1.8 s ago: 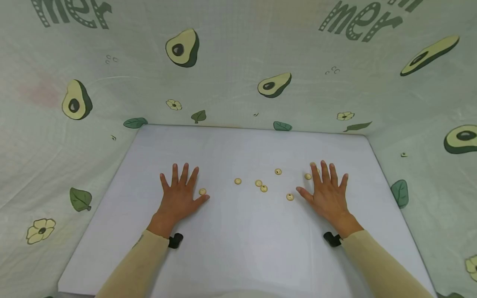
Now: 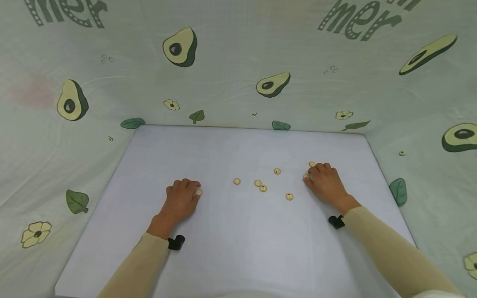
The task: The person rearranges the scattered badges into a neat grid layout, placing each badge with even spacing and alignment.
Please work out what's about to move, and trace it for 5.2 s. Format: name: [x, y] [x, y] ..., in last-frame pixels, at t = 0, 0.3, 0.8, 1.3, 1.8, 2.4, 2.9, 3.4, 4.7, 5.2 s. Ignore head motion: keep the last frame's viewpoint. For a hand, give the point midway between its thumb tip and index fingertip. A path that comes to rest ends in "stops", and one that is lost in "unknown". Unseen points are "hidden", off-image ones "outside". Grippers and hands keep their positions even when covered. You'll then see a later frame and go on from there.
small round yellow badge: [306, 176] [306, 177] [306, 176] [306, 177] [307, 176] [306, 176] [304, 168] [291, 149] [281, 150] [282, 151]
right hand: [311, 177] [310, 178] [311, 178] [311, 178] [313, 178] [311, 178] [309, 170] [295, 150] [286, 149] [291, 151]

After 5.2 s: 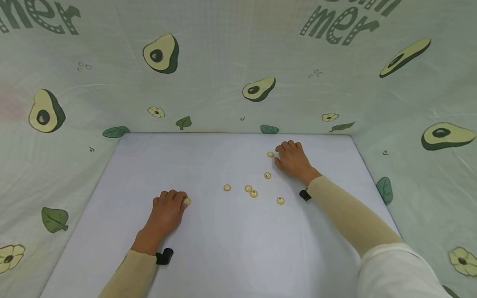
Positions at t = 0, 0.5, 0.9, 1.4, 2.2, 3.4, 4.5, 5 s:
small round yellow badge: [268, 175] [268, 175] [267, 175] [268, 175] [269, 176] [269, 177] [269, 154] [257, 153]
right hand: [279, 154] [276, 170] [270, 176] [271, 176] [271, 178] [272, 179] [272, 155] [260, 154]

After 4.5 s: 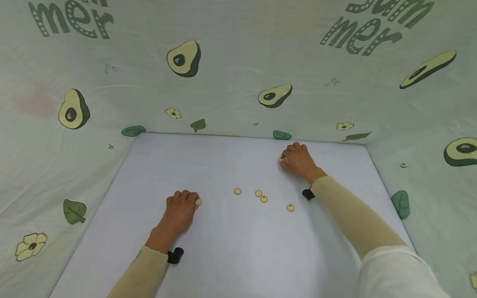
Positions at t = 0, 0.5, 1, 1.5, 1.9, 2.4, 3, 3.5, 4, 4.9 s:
small round yellow badge: [281, 160] [269, 158] stops
right hand: [284, 161] [272, 159] [271, 159] [270, 161] [270, 160] [273, 158] [289, 163] [296, 185] [295, 205] [294, 205]

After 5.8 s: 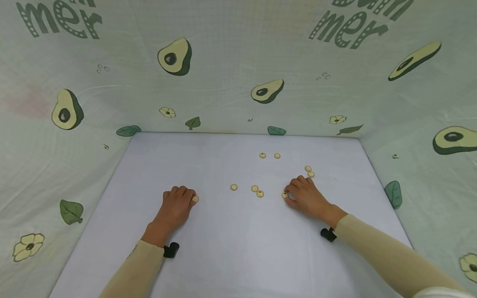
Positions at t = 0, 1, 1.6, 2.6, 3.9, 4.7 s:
small round yellow badge: [285, 195] [279, 178] [272, 157] [246, 155] stops
right hand: [288, 198] [283, 179] [274, 157] [250, 155] [259, 153] [305, 157]

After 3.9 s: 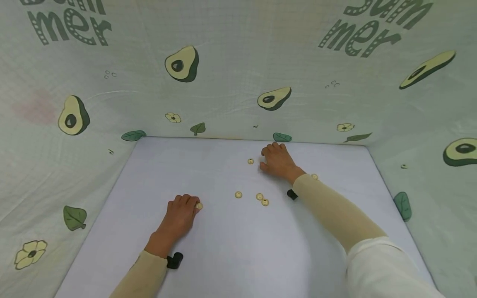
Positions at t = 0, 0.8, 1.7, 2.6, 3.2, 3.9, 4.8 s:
small round yellow badge: [315, 176] hidden [316, 176] [310, 176] [309, 177] [301, 173] [285, 176]
right hand: [264, 159] [311, 165] [323, 177] [316, 177] [314, 177] [306, 174] [290, 177]

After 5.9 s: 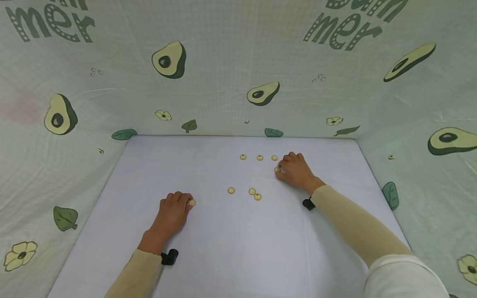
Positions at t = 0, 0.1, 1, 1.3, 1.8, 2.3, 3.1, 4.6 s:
small round yellow badge: hidden hidden hidden hidden hidden [308, 176] [308, 174] [290, 169]
right hand: [281, 170] [281, 170] [280, 170] [280, 167] [300, 166] [317, 173] [313, 175] [294, 170]

